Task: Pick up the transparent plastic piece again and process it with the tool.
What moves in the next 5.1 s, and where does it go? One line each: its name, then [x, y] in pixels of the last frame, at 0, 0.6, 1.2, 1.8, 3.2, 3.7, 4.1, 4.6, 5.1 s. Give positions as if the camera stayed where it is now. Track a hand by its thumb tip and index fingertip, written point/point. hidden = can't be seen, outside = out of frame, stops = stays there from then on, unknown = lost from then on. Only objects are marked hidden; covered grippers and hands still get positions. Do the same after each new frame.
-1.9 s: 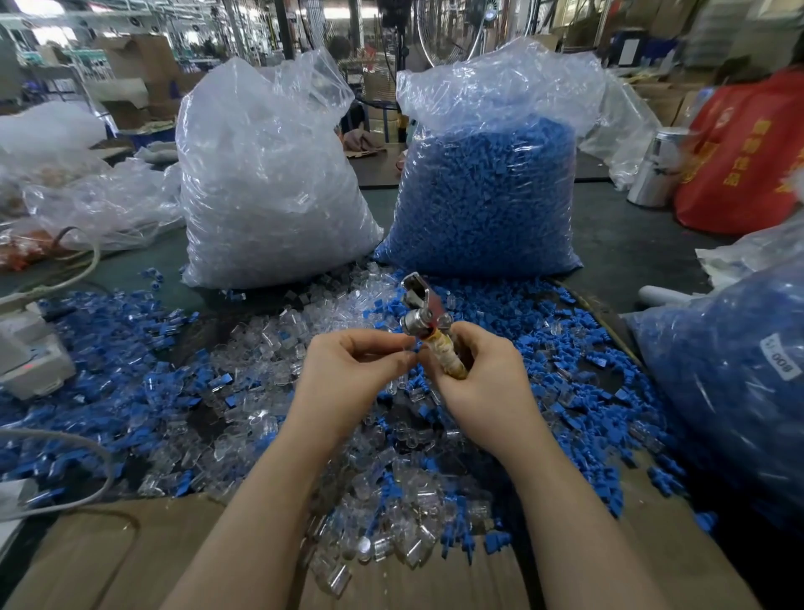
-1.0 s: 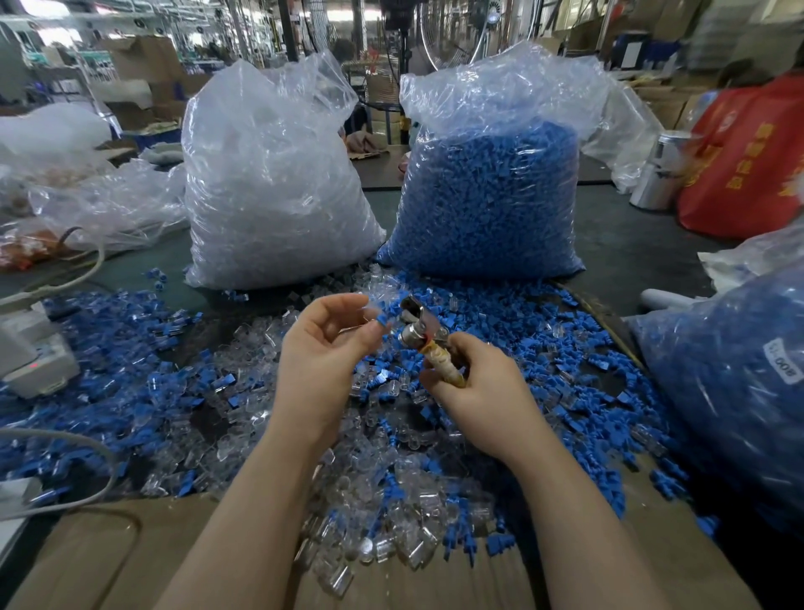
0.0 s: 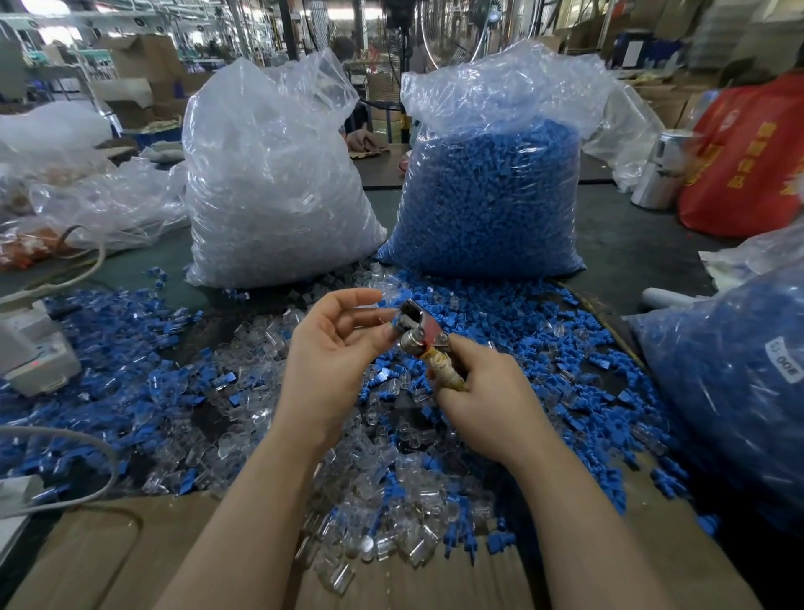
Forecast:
metal pliers with taped handles: [428, 350] [448, 335] [465, 325] [457, 329] [445, 328] [451, 321] [446, 323] [431, 337] [440, 328]
small clear plastic piece with blue insert: [403, 322] [298, 303] hidden hidden hidden hidden hidden hidden hidden
small clear plastic piece with blue insert: hidden hidden hidden hidden hidden [398, 343] [396, 351] [409, 355] [412, 349]
left hand: [402, 329]/[385, 296] [299, 311]/[309, 304] [265, 301]/[273, 301] [384, 386]/[389, 390] [395, 380]/[404, 371] [409, 352]/[402, 343] [408, 360]/[408, 346] [413, 368]/[419, 348] [410, 361]/[412, 343]
right hand: [439, 381]/[438, 378] [451, 369]/[451, 358] [465, 355]/[469, 360] [458, 360]/[462, 362] [431, 348]/[447, 360] [431, 341]/[448, 362] [422, 344]/[433, 358] [419, 360]/[430, 365] [422, 351]/[434, 365]

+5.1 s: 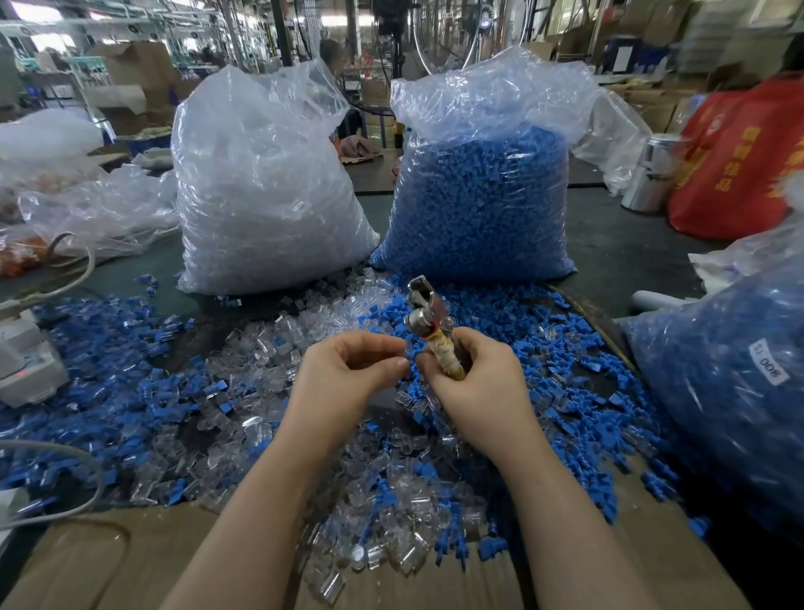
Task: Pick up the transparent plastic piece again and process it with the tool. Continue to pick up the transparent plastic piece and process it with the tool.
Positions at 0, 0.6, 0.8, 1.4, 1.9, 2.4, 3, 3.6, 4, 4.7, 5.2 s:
metal pliers with taped handles: [435, 332] [453, 319] [450, 320] [443, 324] [438, 330] [438, 326] [432, 334] [421, 346] [420, 349] [414, 352] [442, 338]
small clear plastic piece with blue insert: [407, 353] [411, 342] [410, 343] [412, 345] [372, 318] [400, 330] [408, 343] [372, 315] [382, 317] [387, 323] [156, 365]
left hand: [405, 366]/[407, 347] [415, 354]/[413, 334] [413, 356]/[412, 335] [416, 359]/[413, 336] [371, 331]/[368, 312] [409, 342]/[404, 318] [412, 355]/[409, 338] [377, 326]/[369, 303] [388, 330]/[379, 303] [375, 330]/[377, 302] [144, 361]/[164, 339]
right hand: [417, 355]/[429, 369] [422, 343]/[430, 353] [421, 344]/[427, 352] [418, 348]/[423, 355] [424, 352]/[429, 356] [415, 345]/[423, 347] [416, 355]/[419, 350] [416, 366]/[419, 366] [415, 377]/[419, 371] [428, 386]/[431, 383] [443, 368]/[442, 360]

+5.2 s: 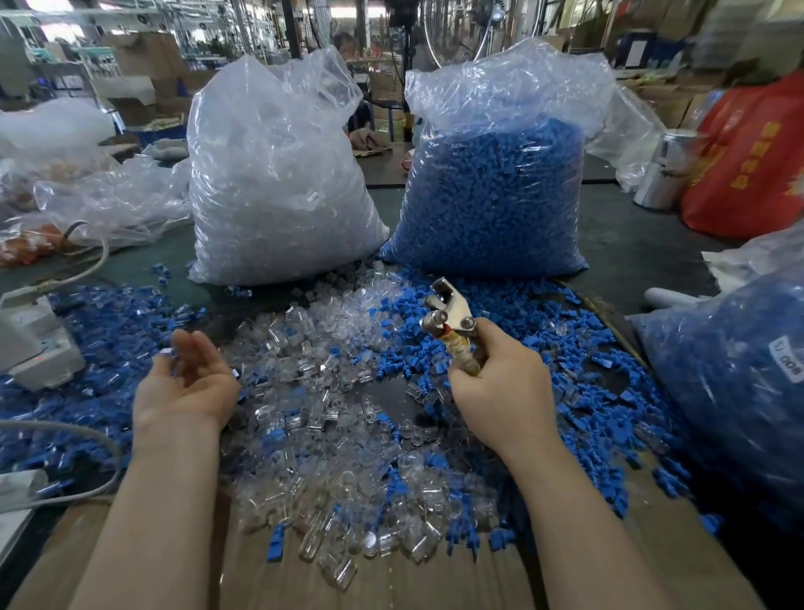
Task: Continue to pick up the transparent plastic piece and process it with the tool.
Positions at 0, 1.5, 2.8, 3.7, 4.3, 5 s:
metal pliers with taped handles: [452, 332] [430, 343] [442, 334] [457, 320] [450, 321] [444, 326]
small clear plastic piece with blue insert: hidden hidden hidden [402, 332] [403, 333] [417, 341]
left hand: [157, 350]/[177, 329] [413, 370]/[409, 369] [409, 400]/[430, 370] [402, 344]/[399, 316] [398, 337]/[407, 323] [411, 343]/[414, 336]
right hand: [453, 363]/[452, 354] [431, 368]/[440, 371] [434, 354]/[445, 355] [434, 337]/[443, 349] [425, 337]/[445, 358] [424, 344]/[442, 364]

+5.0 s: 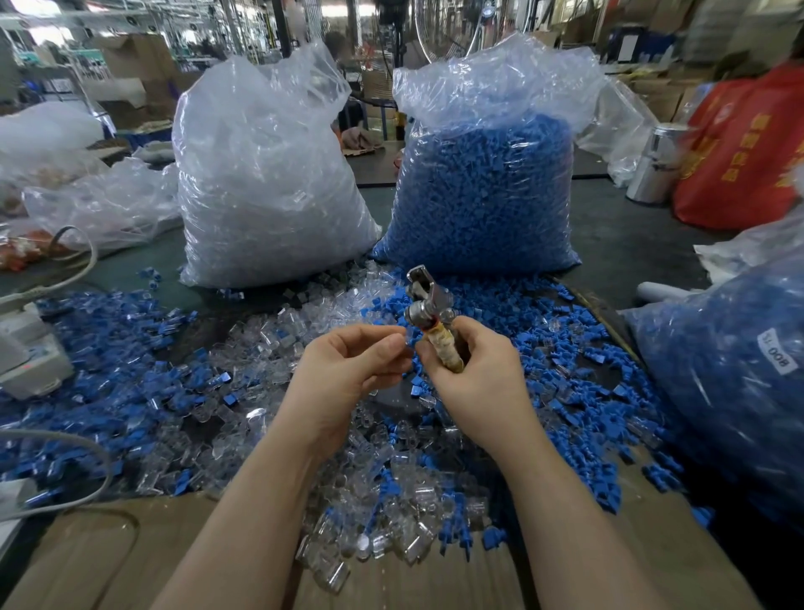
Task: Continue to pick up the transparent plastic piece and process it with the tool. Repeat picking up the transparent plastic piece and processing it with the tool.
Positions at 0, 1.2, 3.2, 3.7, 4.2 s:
small clear plastic piece with blue insert: [408, 340] [396, 321] [167, 327] hidden hidden
left hand: [402, 342]/[406, 334] [393, 330]/[393, 312] [169, 326]/[188, 318] [404, 385]/[425, 365] [403, 390]/[421, 382]
right hand: [416, 342]/[434, 363] [429, 358]/[429, 356] [447, 365]/[447, 366] stops

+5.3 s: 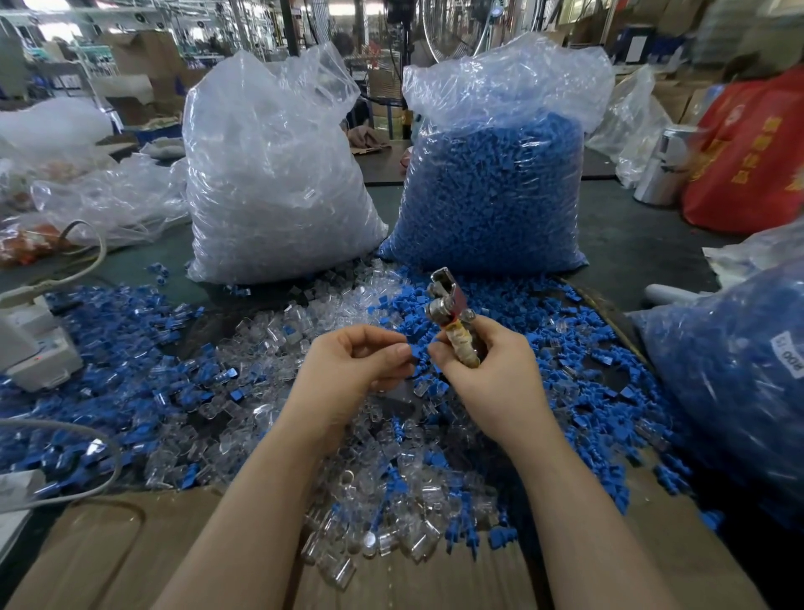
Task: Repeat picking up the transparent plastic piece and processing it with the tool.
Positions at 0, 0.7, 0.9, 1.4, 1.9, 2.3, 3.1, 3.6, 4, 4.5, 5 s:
metal pliers with taped handles: [452, 322] [458, 317] [455, 318] [460, 315] [466, 312] [461, 313] [451, 319] [446, 323] [463, 322] [434, 349] [432, 350]
small clear plastic piece with blue insert: hidden hidden hidden [396, 347] [395, 337] [410, 338] [421, 337] [416, 339] [402, 322] [409, 319] [410, 322]
left hand: [408, 354]/[406, 345] [384, 362]/[383, 351] [394, 375]/[390, 364] [405, 355]/[396, 343] [403, 346]/[392, 335] [403, 344]/[408, 327] [418, 347]/[418, 333] [424, 351]/[422, 334] [405, 335]/[397, 311] [406, 328]/[396, 301] [406, 329]/[396, 300]
right hand: [429, 342]/[438, 344] [438, 332]/[445, 341] [439, 338]/[445, 340] [433, 335]/[436, 336] [437, 331]/[439, 330] [430, 332]/[433, 331] [426, 338]/[429, 334] [423, 345]/[422, 333] [442, 345]/[441, 340] [431, 371]/[432, 365] [443, 375]/[434, 367]

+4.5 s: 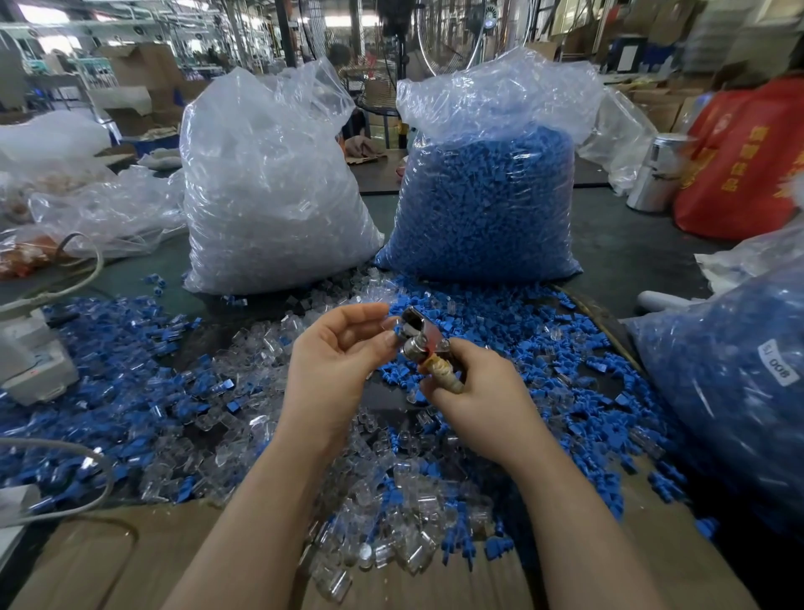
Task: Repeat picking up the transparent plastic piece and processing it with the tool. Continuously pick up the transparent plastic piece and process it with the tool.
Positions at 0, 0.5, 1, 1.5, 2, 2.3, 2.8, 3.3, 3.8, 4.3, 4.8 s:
metal pliers with taped handles: [428, 357] [427, 359] [443, 345] [452, 341] [452, 340] [453, 340] [450, 341] [448, 342] [449, 333] stops
small clear plastic piece with blue insert: [403, 328] [404, 331] [202, 337] hidden hidden hidden hidden hidden hidden hidden hidden
left hand: [400, 337]/[390, 311] [400, 339]/[390, 309] [199, 330]/[206, 330] [181, 332]/[218, 328] [408, 397]/[435, 363] [412, 401]/[414, 395] [421, 394]/[434, 370] [407, 383]/[421, 370] [418, 363]/[416, 338] [397, 406]/[374, 394] [391, 361]/[401, 348]
right hand: [425, 379]/[427, 373] [438, 383]/[429, 376] [442, 374]/[443, 373] [448, 369]/[450, 368] [450, 367]/[456, 368] [451, 368]/[455, 368] [450, 368]/[455, 369] [448, 367]/[454, 372] [420, 351]/[426, 357] [425, 344]/[435, 355] [423, 346]/[434, 356]

